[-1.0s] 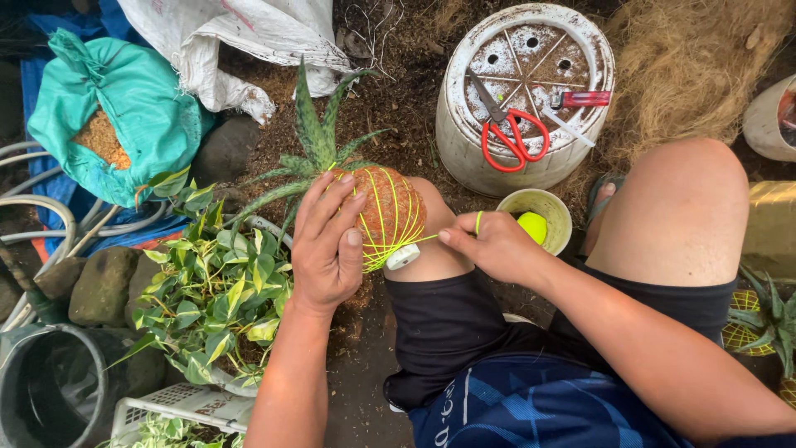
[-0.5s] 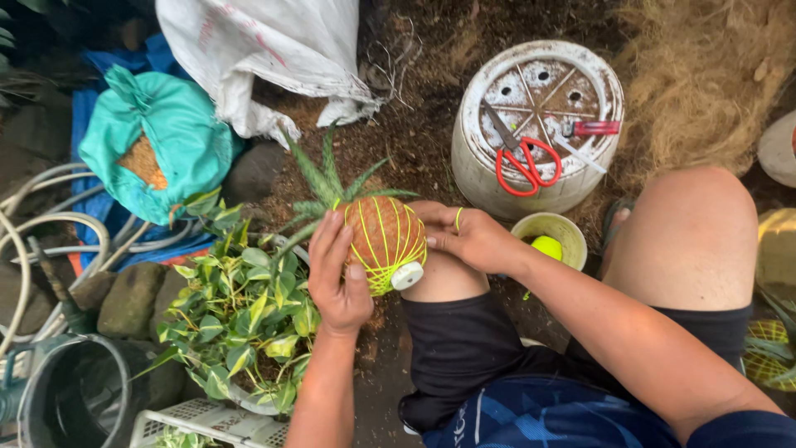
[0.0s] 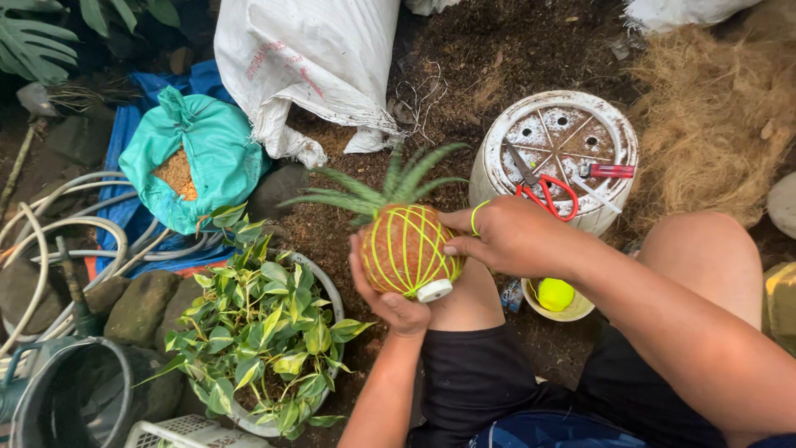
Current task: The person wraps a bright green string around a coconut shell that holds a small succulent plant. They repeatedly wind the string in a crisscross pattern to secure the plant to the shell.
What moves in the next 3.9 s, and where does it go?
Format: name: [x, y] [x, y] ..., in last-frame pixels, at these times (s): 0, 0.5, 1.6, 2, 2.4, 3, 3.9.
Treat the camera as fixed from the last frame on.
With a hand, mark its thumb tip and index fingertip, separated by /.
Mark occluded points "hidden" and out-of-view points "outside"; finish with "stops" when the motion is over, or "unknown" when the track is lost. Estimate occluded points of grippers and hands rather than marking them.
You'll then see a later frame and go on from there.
coconut shell ball with succulent: [407, 246] [422, 253] [432, 258] [441, 259] [441, 258] [435, 258] [430, 264]
bright green string: [474, 219] [476, 232] [511, 278] [510, 290] [513, 280] [476, 228] [480, 204]
left hand: [386, 295]/[351, 253] [439, 286]/[430, 226] [449, 296]/[445, 246] [440, 278]/[453, 248] [440, 277]/[451, 245] [436, 278]/[444, 247] [426, 331]/[388, 269]
right hand: [456, 253]/[438, 220] [452, 267]/[442, 234] [544, 281]/[570, 262] [556, 292]/[604, 282] [556, 277]/[611, 270] [486, 212]/[501, 203] [457, 225]/[450, 234]

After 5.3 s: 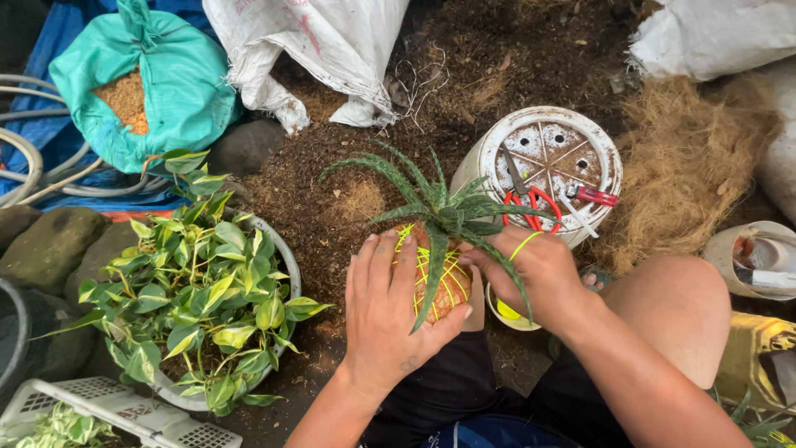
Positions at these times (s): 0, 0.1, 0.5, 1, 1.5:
bright green string: [521, 245] [520, 249] [519, 254] [491, 228] [520, 245]
left hand: [466, 310]/[410, 239] [466, 308]/[410, 237] [469, 307]/[415, 239] [459, 316]/[417, 249] [413, 271]/[423, 223]
right hand: [467, 260]/[469, 247] [468, 259]/[472, 248] [476, 241]/[483, 240] [461, 258]/[451, 248] [477, 251]/[478, 244]

